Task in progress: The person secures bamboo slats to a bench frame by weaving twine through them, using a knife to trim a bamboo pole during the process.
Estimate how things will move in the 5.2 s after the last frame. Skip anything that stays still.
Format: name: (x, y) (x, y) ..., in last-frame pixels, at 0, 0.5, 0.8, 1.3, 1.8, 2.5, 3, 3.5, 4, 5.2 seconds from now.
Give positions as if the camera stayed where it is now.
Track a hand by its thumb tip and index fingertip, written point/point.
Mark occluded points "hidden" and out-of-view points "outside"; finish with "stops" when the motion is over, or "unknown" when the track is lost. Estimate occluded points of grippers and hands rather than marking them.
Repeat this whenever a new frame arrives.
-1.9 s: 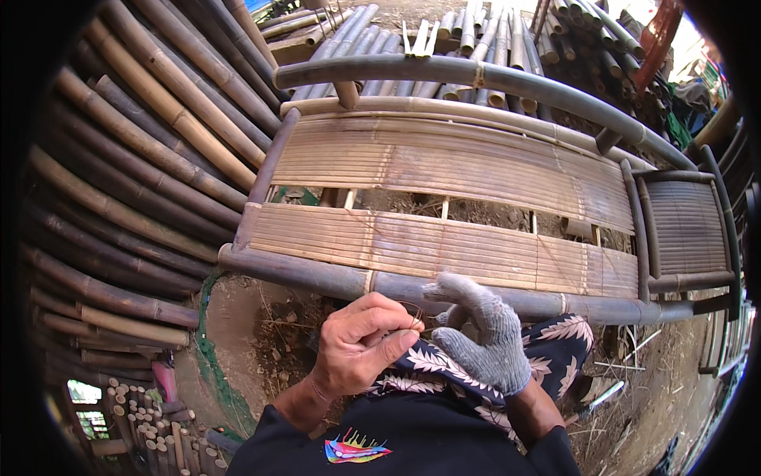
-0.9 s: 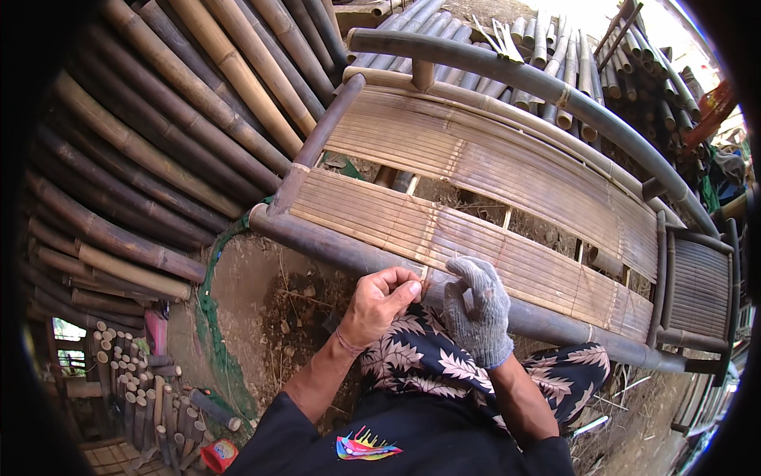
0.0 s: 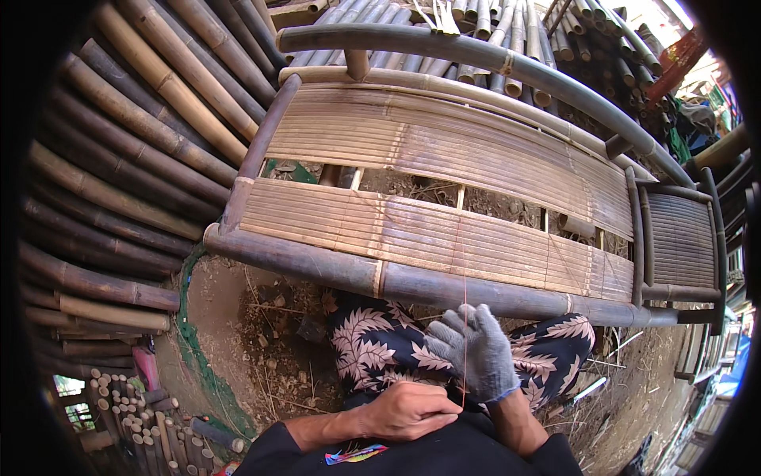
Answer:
thin reddish-brown twine: (465, 333) (522, 207) (448, 201) (458, 215) (560, 251) (486, 231) (473, 222) (466, 230) (464, 233) hidden
left hand: (453, 419)/(456, 410) (423, 172)/(434, 170) (432, 202)/(430, 203) (457, 202)/(455, 208) (455, 201)/(453, 204) (453, 208)/(437, 217) (452, 210)/(441, 218) (457, 212)/(447, 219) (378, 222)/(381, 202) (322, 313)/(311, 311)
right hand: (478, 309)/(457, 304) (614, 204)/(610, 204) (448, 204)/(453, 209) (457, 212)/(459, 200) (674, 356)/(665, 353) (524, 266)/(545, 245) (492, 229)/(493, 239) (473, 258)/(485, 278) (615, 265)/(619, 272) (520, 291)/(515, 272)

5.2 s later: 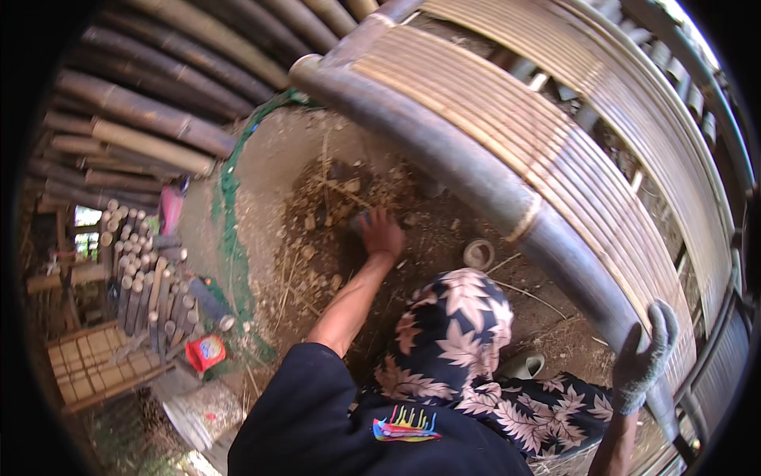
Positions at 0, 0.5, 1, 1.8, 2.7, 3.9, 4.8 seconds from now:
thin reddish-brown twine: hidden (675, 304) (590, 287) (607, 332) (567, 353) (600, 349) (670, 264)
right hand: (641, 328)/(654, 306) (636, 337)/(614, 216) (662, 377)/(654, 376) (584, 369)/(584, 346) (558, 421)/(544, 421) (566, 381)/(555, 377) (681, 316)/(684, 308)

